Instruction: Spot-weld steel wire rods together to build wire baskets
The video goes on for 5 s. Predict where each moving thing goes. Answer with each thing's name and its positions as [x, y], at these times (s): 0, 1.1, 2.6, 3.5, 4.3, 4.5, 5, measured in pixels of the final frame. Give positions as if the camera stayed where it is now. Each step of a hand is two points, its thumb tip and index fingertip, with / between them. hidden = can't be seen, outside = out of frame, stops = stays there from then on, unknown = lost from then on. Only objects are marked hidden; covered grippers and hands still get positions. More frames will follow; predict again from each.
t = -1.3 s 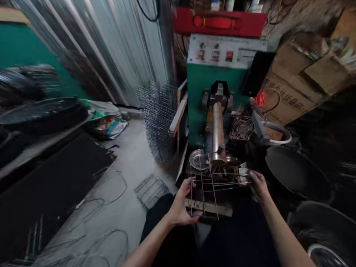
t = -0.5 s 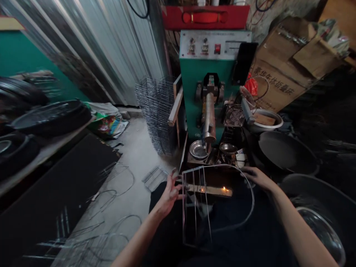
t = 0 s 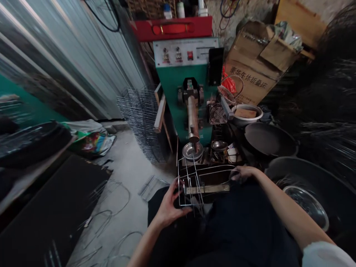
wire basket frame with arched loop: [199, 185] [198, 168] [194, 162] [195, 160] [216, 218] [212, 216] [210, 216]
left hand: [189, 209]/[179, 177] [191, 189]/[180, 164] [189, 181]/[180, 160] [191, 177]/[183, 159] [164, 209]/[166, 202] [184, 168]/[185, 165] [192, 158]/[193, 160]
right hand: [231, 180]/[231, 179] [216, 148]/[225, 152] [211, 146]/[216, 152] [217, 142]/[220, 146] [221, 163]/[218, 163] [218, 161]/[215, 159] [211, 158]/[212, 158]

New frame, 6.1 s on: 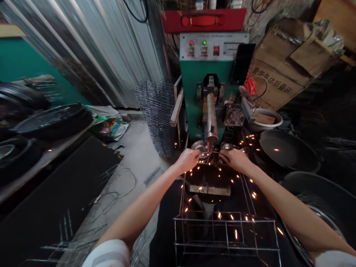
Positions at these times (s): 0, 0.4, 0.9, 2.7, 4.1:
wire basket frame with arched loop: [221, 219] [223, 219] [225, 220] [206, 181] [190, 171]
left hand: [200, 154]/[199, 160] [199, 155]/[199, 160] [201, 155]/[201, 160] [201, 209]/[191, 181] [186, 195]/[177, 172]
right hand: [220, 156]/[222, 157] [220, 156]/[221, 157] [220, 155]/[221, 157] [300, 188]/[302, 191] [219, 161]/[210, 159]

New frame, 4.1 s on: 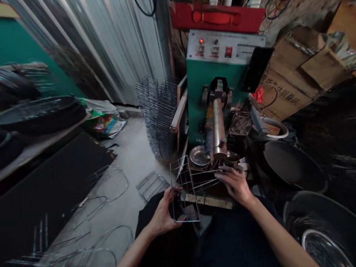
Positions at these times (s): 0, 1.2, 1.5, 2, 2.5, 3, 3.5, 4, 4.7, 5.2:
wire basket frame with arched loop: [190, 187] [188, 185] [188, 184] [188, 184] [188, 183] [186, 176] [187, 176] [194, 205] [207, 222] [198, 205]
left hand: [183, 216]/[174, 187] [181, 211]/[173, 185] [180, 210]/[172, 185] [180, 209]/[171, 184] [182, 208]/[172, 183] [180, 200]/[172, 177] [180, 202]/[171, 176] [140, 239]/[160, 191] [165, 262]/[163, 207] outside/[167, 199]
right hand: [224, 179]/[215, 176] [222, 171]/[220, 171] [222, 171]/[221, 172] [219, 169]/[221, 174] [218, 166]/[220, 170] [216, 164]/[217, 166] [227, 163]/[225, 163] [252, 201]/[249, 197] unknown

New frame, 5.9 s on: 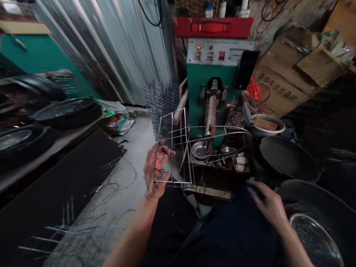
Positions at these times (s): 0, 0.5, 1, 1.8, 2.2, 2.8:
wire basket frame with arched loop: [186, 148] [178, 149] [176, 146] [175, 141] [174, 137] [177, 131]
left hand: [167, 171]/[163, 143] [159, 166]/[156, 141] [159, 152]/[157, 137] [160, 143]/[159, 131] [160, 138]/[158, 126] [160, 132]/[160, 121]
right hand: [251, 191]/[248, 184] [216, 165]/[205, 160] [214, 162]/[204, 158] [214, 159]/[204, 156] [213, 157]/[209, 155] [217, 153]/[212, 152]

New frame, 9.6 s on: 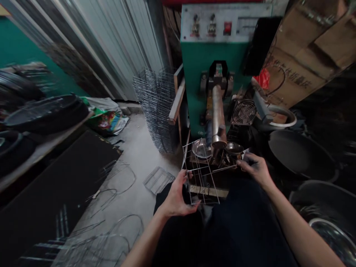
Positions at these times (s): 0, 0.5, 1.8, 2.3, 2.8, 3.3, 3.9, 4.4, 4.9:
wire basket frame with arched loop: [201, 172] [203, 167] [205, 160] [205, 160] [204, 160] [204, 159] [205, 159] [205, 159] [207, 178]
thin steel wire rod: [221, 170] [219, 163] [223, 155] [224, 155] [224, 155] [224, 155] [225, 155] [225, 154] [229, 163]
left hand: [197, 201]/[191, 170] [201, 193]/[195, 166] [202, 180]/[197, 157] [202, 181]/[197, 158] [201, 180]/[197, 156] [201, 179]/[197, 157] [201, 180]/[197, 158] [202, 180]/[197, 155] [204, 194]/[199, 171]
right hand: [236, 160]/[248, 168] [233, 156]/[243, 162] [233, 149]/[243, 156] [232, 149]/[243, 156] [233, 149]/[242, 155] [233, 150]/[241, 156] [233, 150]/[242, 156] [235, 149]/[244, 155] [245, 160]/[248, 166]

